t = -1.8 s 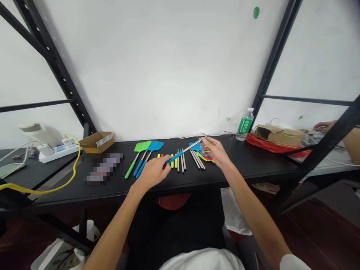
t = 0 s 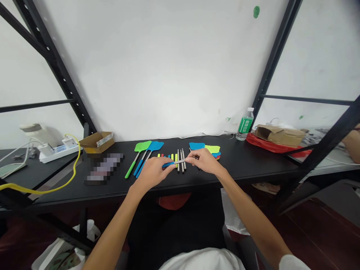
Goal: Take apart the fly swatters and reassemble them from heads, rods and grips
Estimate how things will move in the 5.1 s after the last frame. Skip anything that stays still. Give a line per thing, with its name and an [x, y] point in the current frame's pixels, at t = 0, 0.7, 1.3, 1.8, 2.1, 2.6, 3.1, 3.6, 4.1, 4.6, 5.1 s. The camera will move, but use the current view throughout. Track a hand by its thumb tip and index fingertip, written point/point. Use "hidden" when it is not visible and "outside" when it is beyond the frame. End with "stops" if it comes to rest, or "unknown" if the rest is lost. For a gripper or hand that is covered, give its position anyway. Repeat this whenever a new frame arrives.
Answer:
blue swatter head: [215, 154] [210, 153] [207, 153] [209, 152] [209, 153] [209, 152] [209, 150] [212, 145] [225, 147] [230, 148] [229, 151]
right hand: [185, 159]/[187, 163] [201, 151]/[200, 152] [209, 157]/[211, 148] [213, 155]/[213, 147] [216, 147]/[215, 146] [214, 154]/[217, 149] [219, 154]/[218, 154] [224, 140]/[221, 141] [233, 137]/[230, 137] [231, 140]/[230, 140] [234, 138]/[231, 139]

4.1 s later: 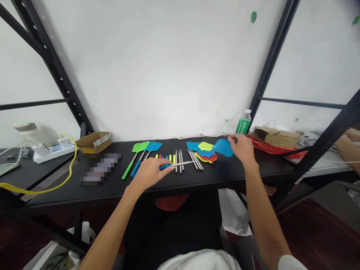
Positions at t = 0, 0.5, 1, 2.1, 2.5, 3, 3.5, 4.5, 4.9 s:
blue swatter head: [223, 148] [227, 149] [226, 152] [227, 150] [227, 148] [229, 135] [222, 136] [209, 144] [206, 144]
right hand: [231, 139]/[228, 138] [229, 141]/[228, 141] [232, 140]/[229, 140] [229, 145]/[228, 137] [230, 143]/[230, 140] [232, 140]/[233, 131] [226, 133]/[226, 133] [211, 141]/[213, 134] [211, 143]/[216, 136]

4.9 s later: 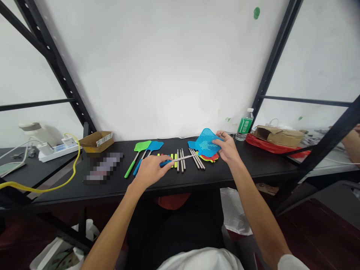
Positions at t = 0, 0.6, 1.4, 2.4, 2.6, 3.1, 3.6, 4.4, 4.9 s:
blue grip: [165, 163] [164, 162] [163, 160] [161, 159] [159, 160] [134, 148] [138, 157] [151, 164] hidden
metal rod: [183, 157] [182, 157] [181, 153] [178, 153] [177, 153] [146, 136] [145, 148] [156, 155] [156, 155]
blue swatter head: [208, 143] [208, 143] [206, 142] [201, 143] [200, 143] [162, 118] [152, 136] [164, 146] [165, 145]
left hand: [173, 162]/[172, 162] [173, 161]/[172, 160] [171, 158]/[171, 157] [169, 158]/[168, 157] [167, 158]/[166, 158] [139, 148]/[139, 141] [139, 155]/[144, 151] [154, 162]/[155, 159] [158, 164]/[158, 162]
right hand: [213, 142]/[217, 135] [214, 142]/[213, 135] [210, 141]/[208, 139] [204, 144]/[203, 142] [202, 145]/[202, 142] [200, 145]/[199, 138] [199, 147]/[197, 141] [199, 148]/[197, 143] [203, 160]/[205, 162]

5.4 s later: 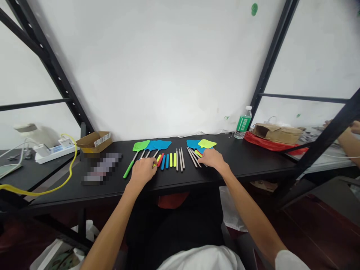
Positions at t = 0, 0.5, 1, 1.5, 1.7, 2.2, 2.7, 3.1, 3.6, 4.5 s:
yellow grip: [157, 160] [159, 150] [169, 154] [165, 155] [164, 153] [173, 160] [177, 166] stops
metal rod: [197, 158] [206, 139] [197, 146] stops
left hand: [155, 166]/[156, 164] [153, 154]/[156, 150] [160, 157]/[164, 152] [157, 157]/[165, 151] [157, 157]/[164, 152] [168, 168]/[171, 164] [174, 171]/[175, 168] stops
right hand: [202, 161]/[205, 161] [202, 148]/[203, 149] [198, 143]/[197, 145] [198, 141]/[197, 143] [201, 138]/[199, 141] stops

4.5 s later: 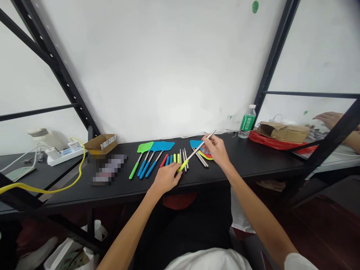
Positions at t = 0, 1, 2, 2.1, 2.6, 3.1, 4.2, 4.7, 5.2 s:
metal rod: [201, 145] [194, 149] stops
yellow swatter head: [209, 143] [209, 143] [209, 143] [209, 143] [209, 143] [209, 143] [210, 150] [217, 137] [220, 136]
right hand: [204, 138]/[202, 141] [192, 149]/[191, 151] [201, 141]/[199, 143] [201, 141]/[200, 144] [203, 140]/[200, 142] [204, 151]/[206, 145] [210, 149]/[215, 140] [219, 134]/[218, 130] [224, 131]/[221, 128]

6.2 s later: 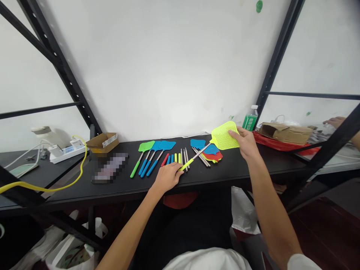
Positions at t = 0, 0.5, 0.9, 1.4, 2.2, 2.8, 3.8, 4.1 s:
right hand: [229, 132]/[227, 128] [230, 132]/[227, 128] [232, 128]/[231, 125] [236, 126]/[234, 124] [234, 128]/[232, 127] [230, 134]/[227, 133] [227, 135]/[224, 138] [224, 137]/[221, 136]

